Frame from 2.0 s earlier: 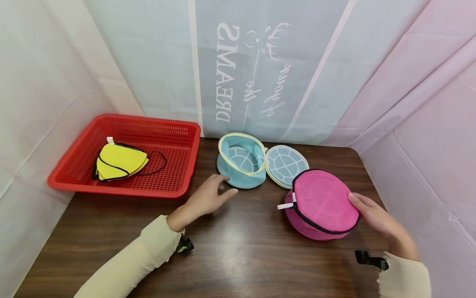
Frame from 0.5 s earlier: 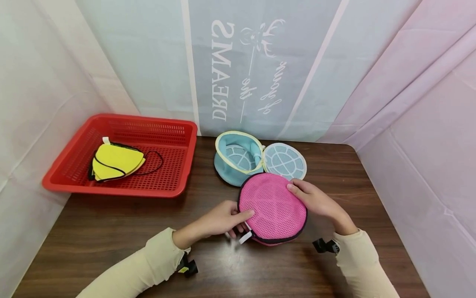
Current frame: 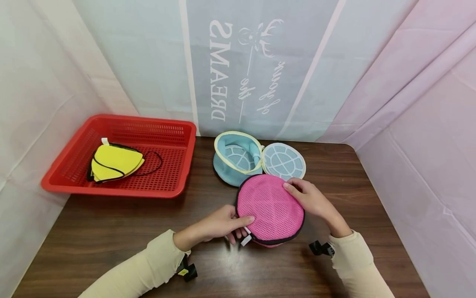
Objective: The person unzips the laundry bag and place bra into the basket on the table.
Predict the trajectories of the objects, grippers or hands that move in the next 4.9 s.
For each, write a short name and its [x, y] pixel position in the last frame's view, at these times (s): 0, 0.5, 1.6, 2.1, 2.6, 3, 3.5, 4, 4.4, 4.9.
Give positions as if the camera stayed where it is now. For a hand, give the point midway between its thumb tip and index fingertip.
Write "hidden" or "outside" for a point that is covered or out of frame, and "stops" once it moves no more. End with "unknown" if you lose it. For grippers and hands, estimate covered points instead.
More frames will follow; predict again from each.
left hand: [253, 228] [254, 227] [263, 232] [263, 235] [263, 234] [261, 235] [261, 237] [259, 236] [257, 236] [251, 235]
right hand: [289, 188] [300, 183] [273, 257] [272, 254] [275, 256] [274, 256] [278, 258] [283, 259] [290, 258] [306, 252]

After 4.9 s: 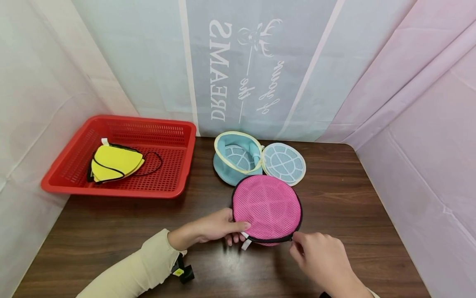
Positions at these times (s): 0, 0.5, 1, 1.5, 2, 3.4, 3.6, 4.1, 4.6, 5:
left hand: [251, 235] [249, 236] [251, 231] [248, 227] [241, 220] [254, 243] [255, 244] [255, 247] [255, 245] [251, 244]
right hand: [306, 252] [320, 235] [320, 238] [314, 246] [303, 253] [273, 257] [272, 256] [272, 256] [278, 255] [288, 254]

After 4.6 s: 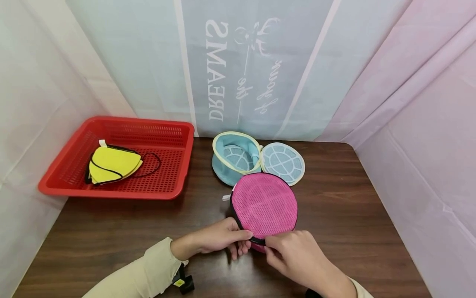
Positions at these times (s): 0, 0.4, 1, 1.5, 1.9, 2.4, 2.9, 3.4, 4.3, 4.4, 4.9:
left hand: [253, 246] [250, 245] [248, 243] [247, 244] [246, 243] [244, 235] [239, 223] [236, 219] [252, 247] stops
right hand: [276, 256] [287, 255] [299, 249] [314, 237] [318, 229] [318, 234] [308, 245] [299, 253] [284, 257] [281, 257] [274, 257]

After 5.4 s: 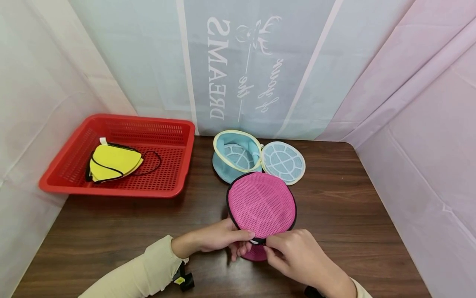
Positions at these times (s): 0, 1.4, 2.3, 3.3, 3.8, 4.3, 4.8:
left hand: [255, 246] [252, 245] [250, 243] [248, 241] [242, 235] [234, 221] [228, 212]
right hand: [276, 256] [296, 250] [317, 224] [317, 228] [314, 236] [303, 249] [289, 256]

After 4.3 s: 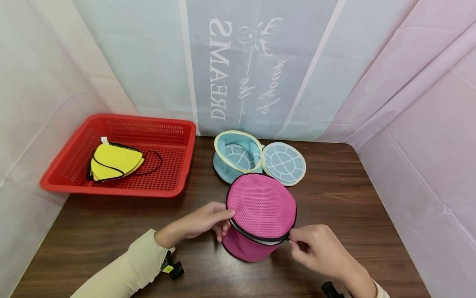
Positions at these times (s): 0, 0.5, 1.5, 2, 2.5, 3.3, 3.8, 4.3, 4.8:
left hand: [235, 221] [229, 212] [232, 235] [231, 235] [228, 234] [226, 233] [226, 237] [227, 234] [230, 233]
right hand: [303, 250] [289, 257] [275, 259] [273, 257] [279, 254] [300, 241] [307, 230] stops

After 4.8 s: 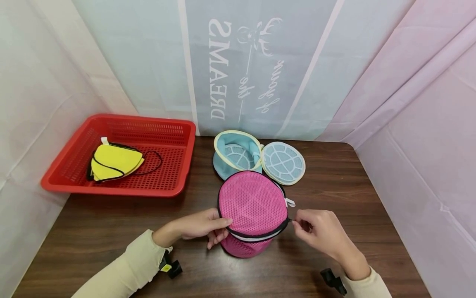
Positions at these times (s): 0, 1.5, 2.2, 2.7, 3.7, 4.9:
left hand: [230, 233] [227, 211] [229, 214] [229, 215] [234, 215] [224, 213]
right hand: [304, 229] [258, 236] [247, 240] [250, 238] [253, 241] [275, 217]

